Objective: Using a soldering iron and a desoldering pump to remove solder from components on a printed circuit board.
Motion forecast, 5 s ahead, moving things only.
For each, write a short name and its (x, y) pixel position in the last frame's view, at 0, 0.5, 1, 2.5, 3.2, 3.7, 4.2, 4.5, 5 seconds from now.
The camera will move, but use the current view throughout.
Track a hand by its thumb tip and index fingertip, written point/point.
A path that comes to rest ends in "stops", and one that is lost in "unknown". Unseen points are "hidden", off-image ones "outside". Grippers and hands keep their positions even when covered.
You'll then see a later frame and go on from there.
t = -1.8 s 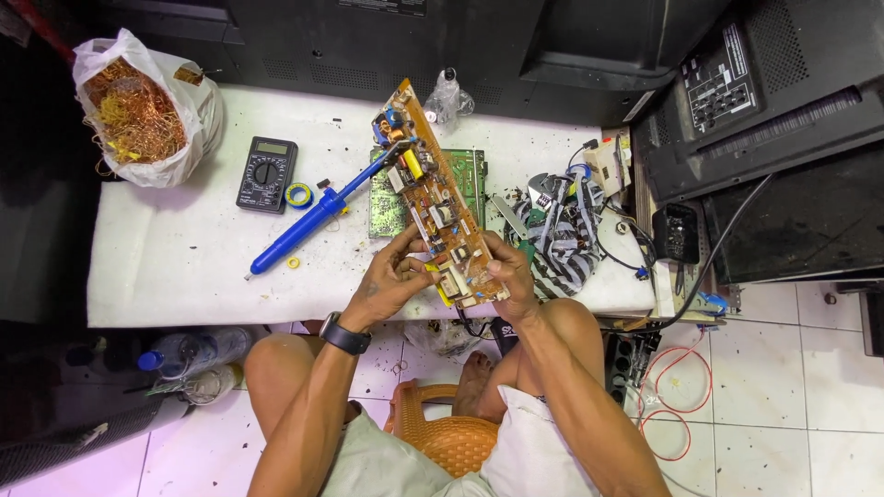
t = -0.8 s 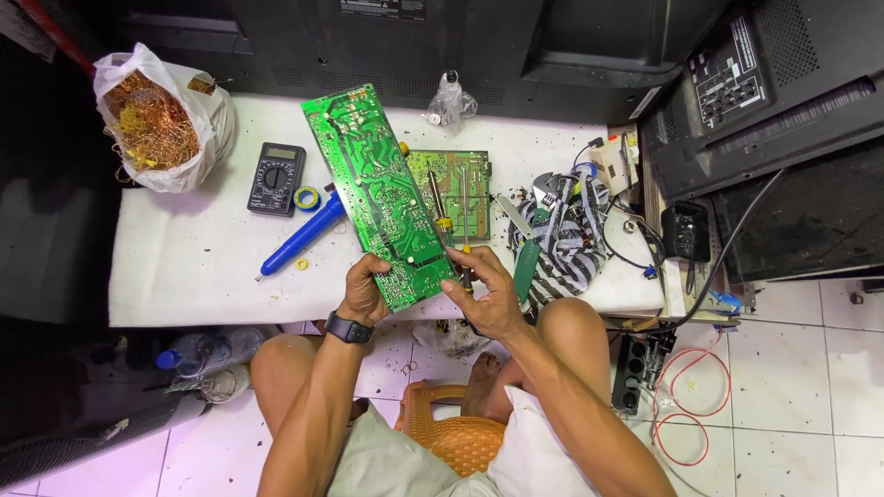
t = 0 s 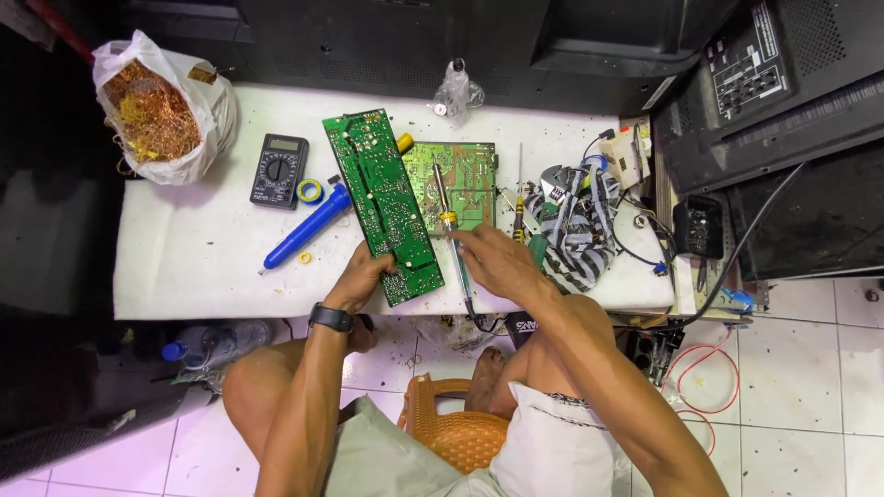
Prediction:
long green and brown circuit board: (384, 207) (400, 201) stops
soldering iron with yellow collar: (449, 220) (481, 212) (537, 264) (521, 303) (481, 295) (522, 259) (490, 259) (540, 227) (460, 310)
blue desoldering pump: (333, 206) (333, 206) (339, 204) (295, 172) (393, 422) (410, 402) (421, 395) (436, 349) (370, 260)
left hand: (384, 274)/(386, 246) (410, 270)/(375, 218) (352, 232)/(349, 201) (292, 221)/(276, 187) (393, 416)/(411, 389) (422, 380)/(430, 381) (507, 403)/(473, 368) (441, 356)/(441, 333) (408, 287)/(369, 261)
right hand: (465, 252)/(453, 239) (484, 254)/(475, 231) (543, 305)/(552, 282) (519, 339)/(531, 318) (539, 326)/(477, 327) (552, 291)/(511, 298) (516, 288)/(481, 301) (543, 263)/(521, 259) (470, 341)/(477, 314)

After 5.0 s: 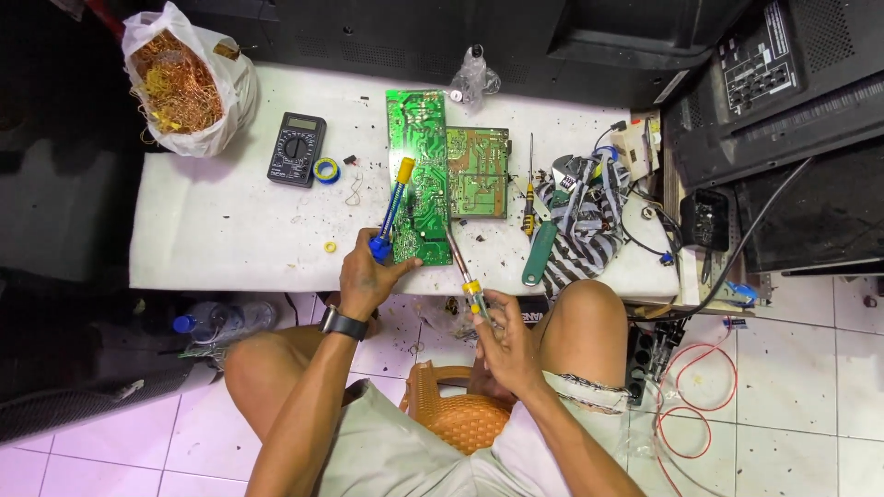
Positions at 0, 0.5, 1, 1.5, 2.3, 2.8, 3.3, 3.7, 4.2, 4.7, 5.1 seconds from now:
blue desoldering pump: (384, 237) (386, 237) (387, 238) (388, 238) (388, 239) (389, 239) (389, 240) (389, 240) (389, 240) (388, 240) (330, 214)
left hand: (420, 266)/(382, 240) (420, 262)/(385, 235) (417, 262)/(385, 234) (417, 263)/(385, 233) (418, 263)/(387, 233) (418, 263)/(387, 234) (418, 262)/(387, 233) (420, 264)/(388, 234) (417, 264)/(387, 234) (417, 263)/(387, 234) (340, 218)/(331, 201)
right hand: (480, 318)/(487, 293) (479, 315)/(483, 297) (477, 314)/(478, 293) (475, 313)/(477, 293) (466, 314)/(469, 295) (472, 312)/(473, 295) (478, 309)/(473, 295) (471, 313)/(472, 294) (468, 315)/(473, 298) (465, 316)/(465, 302) (463, 316)/(466, 303)

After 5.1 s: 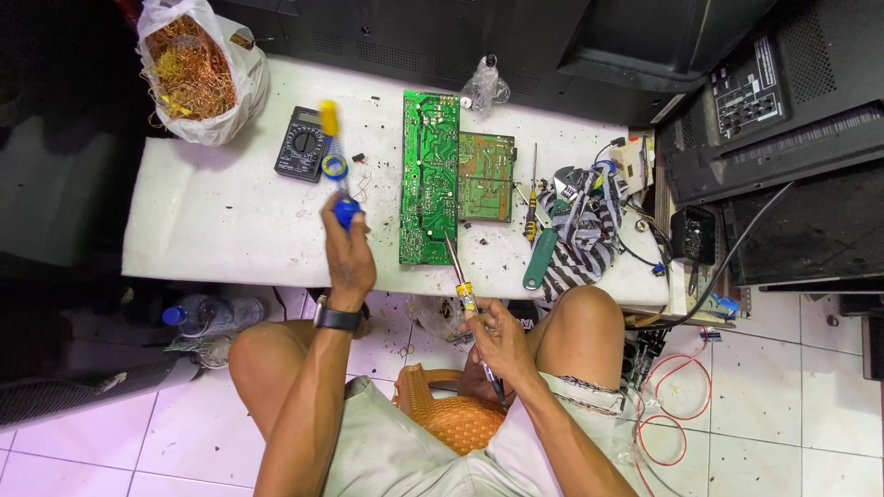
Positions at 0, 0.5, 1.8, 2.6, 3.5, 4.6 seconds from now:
blue desoldering pump: (345, 208) (310, 226) (382, 215) (381, 213) (378, 212) (419, 200)
left hand: (356, 213)/(345, 196) (338, 205)/(318, 199) (397, 242)/(382, 192) (395, 240)/(382, 192) (397, 240)/(382, 190) (435, 228)/(421, 179)

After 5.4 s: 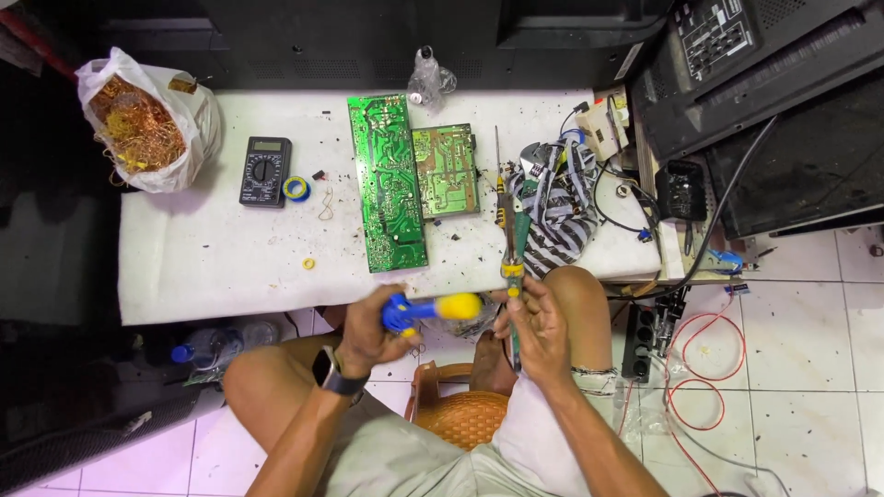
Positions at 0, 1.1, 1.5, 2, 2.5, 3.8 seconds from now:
soldering iron with yellow collar: (512, 272) (500, 282) (496, 274) (540, 218) (446, 284) (427, 290)
blue desoldering pump: (405, 312) (430, 378) (438, 370) (416, 305) (321, 267) (330, 239)
left hand: (423, 343)/(404, 291) (456, 359)/(454, 361) (484, 349)/(484, 353) (407, 318)/(414, 290) (351, 257)/(342, 251) (351, 234)/(349, 227)
right hand: (515, 301)/(517, 275) (512, 308)/(487, 298) (503, 299)/(484, 291) (538, 240)/(526, 232) (455, 299)/(449, 304) (430, 307)/(427, 316)

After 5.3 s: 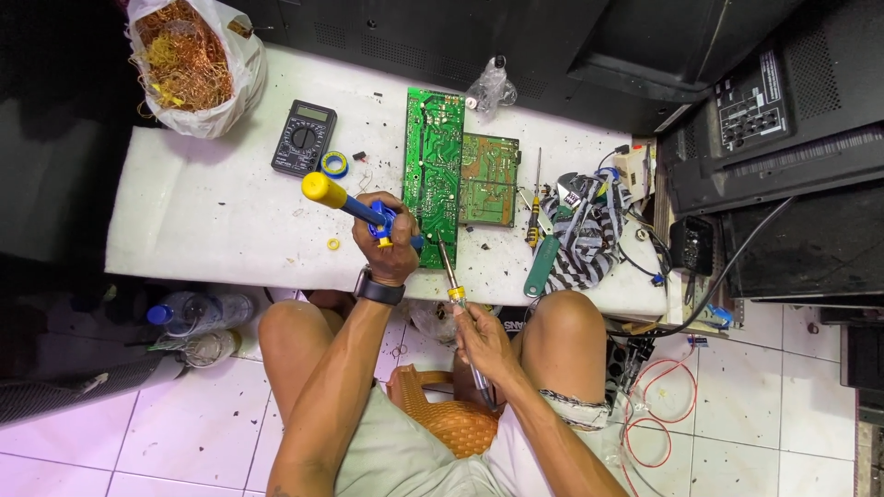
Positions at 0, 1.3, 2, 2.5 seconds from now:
soldering iron with yellow collar: (456, 294) (467, 292) (472, 290) (478, 282)
blue desoldering pump: (380, 220) (373, 218) (369, 220) (288, 194)
left hand: (403, 214)/(399, 207) (396, 213)/(393, 207) (392, 215)/(391, 208) (319, 171)/(309, 177)
right hand: (461, 310)/(449, 313) (473, 310)/(467, 316) (477, 308)/(471, 306) (488, 305)/(483, 296)

